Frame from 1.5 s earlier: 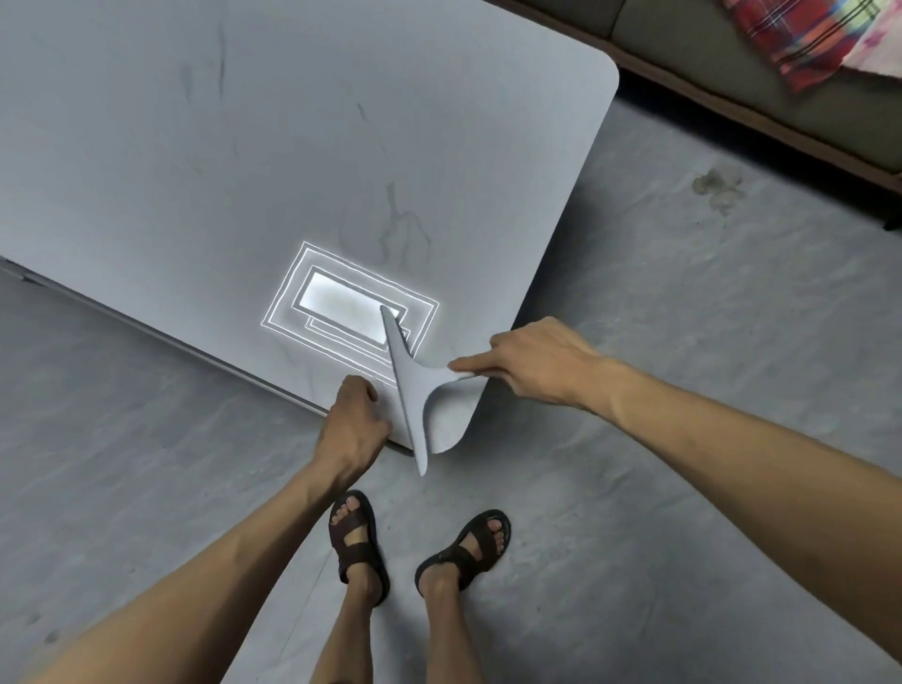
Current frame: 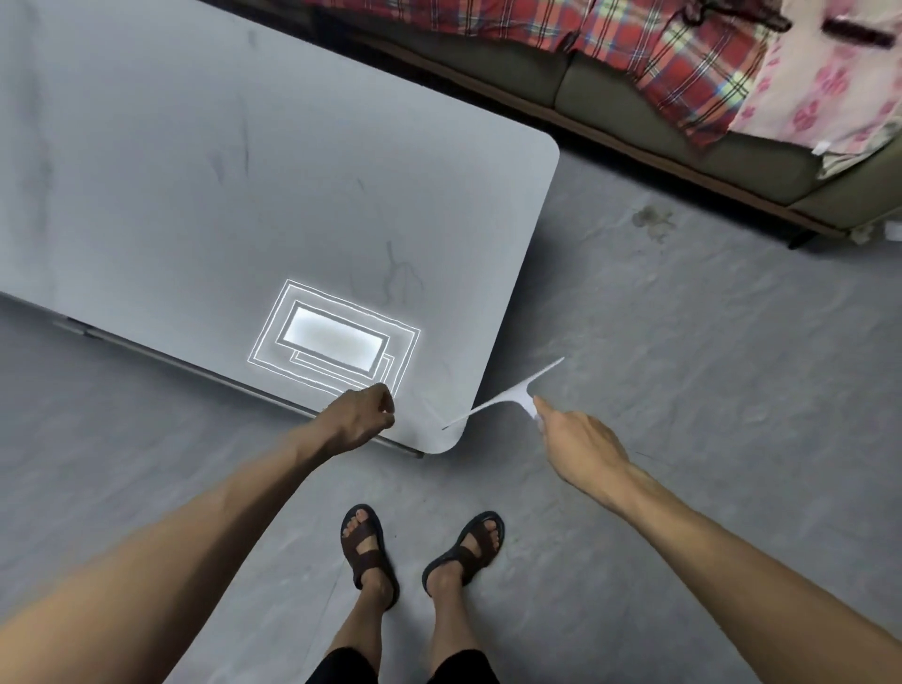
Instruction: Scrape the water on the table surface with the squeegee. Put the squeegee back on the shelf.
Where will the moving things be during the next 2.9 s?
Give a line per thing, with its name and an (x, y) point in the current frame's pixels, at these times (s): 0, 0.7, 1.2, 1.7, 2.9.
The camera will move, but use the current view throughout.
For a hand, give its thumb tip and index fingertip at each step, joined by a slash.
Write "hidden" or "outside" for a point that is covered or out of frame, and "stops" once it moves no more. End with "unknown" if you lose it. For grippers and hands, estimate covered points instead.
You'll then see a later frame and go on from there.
white plastic squeegee: (519, 395) (136, 343) hidden hidden outside
left hand: (384, 415)/(386, 411) (113, 426)/(126, 436) unknown
right hand: (549, 416)/(538, 403) (241, 394)/(239, 421) unknown

